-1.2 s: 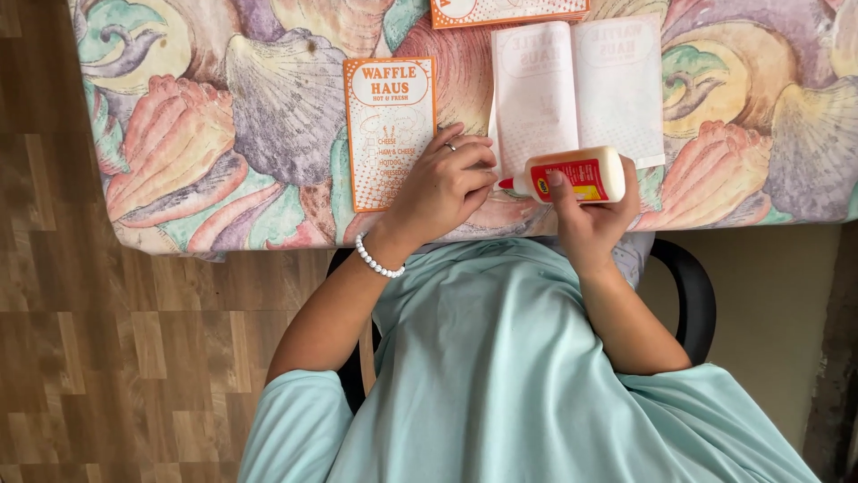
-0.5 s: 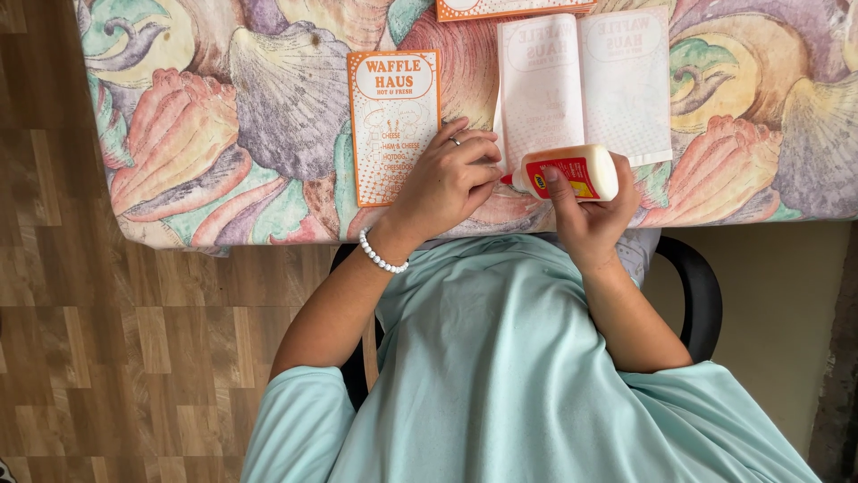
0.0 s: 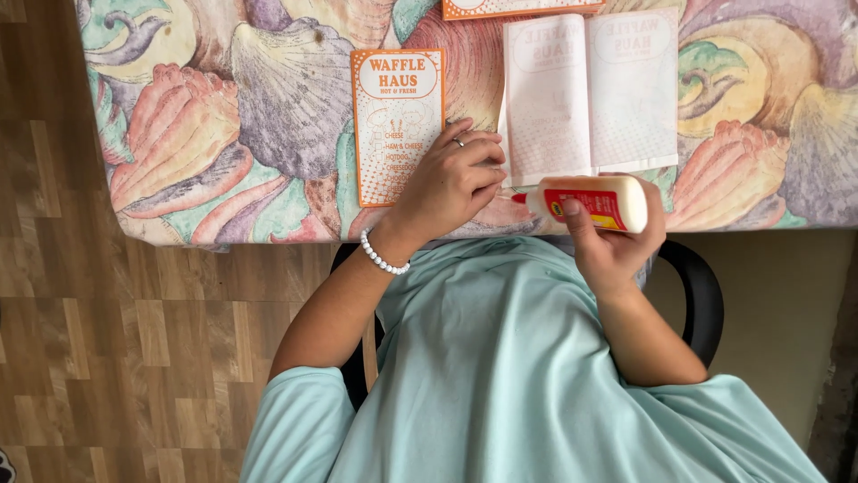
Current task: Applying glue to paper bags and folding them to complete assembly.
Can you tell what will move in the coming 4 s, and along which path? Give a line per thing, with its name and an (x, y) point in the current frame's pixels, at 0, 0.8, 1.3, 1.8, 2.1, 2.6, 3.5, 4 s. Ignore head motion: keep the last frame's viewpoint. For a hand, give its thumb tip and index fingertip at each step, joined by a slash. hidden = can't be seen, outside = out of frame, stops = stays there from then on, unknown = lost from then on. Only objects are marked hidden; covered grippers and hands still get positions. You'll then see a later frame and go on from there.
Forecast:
white glue bottle with red label and red tip: (587, 204) (573, 181) (578, 180) (579, 180) (583, 182) (601, 179) (648, 176) (673, 173)
right hand: (573, 194)/(616, 179) (560, 178)/(599, 160) (564, 179)/(602, 162) (566, 178)/(603, 160) (571, 178)/(608, 162) (592, 176)/(628, 162) (637, 165)/(673, 169) (667, 164)/(717, 157)

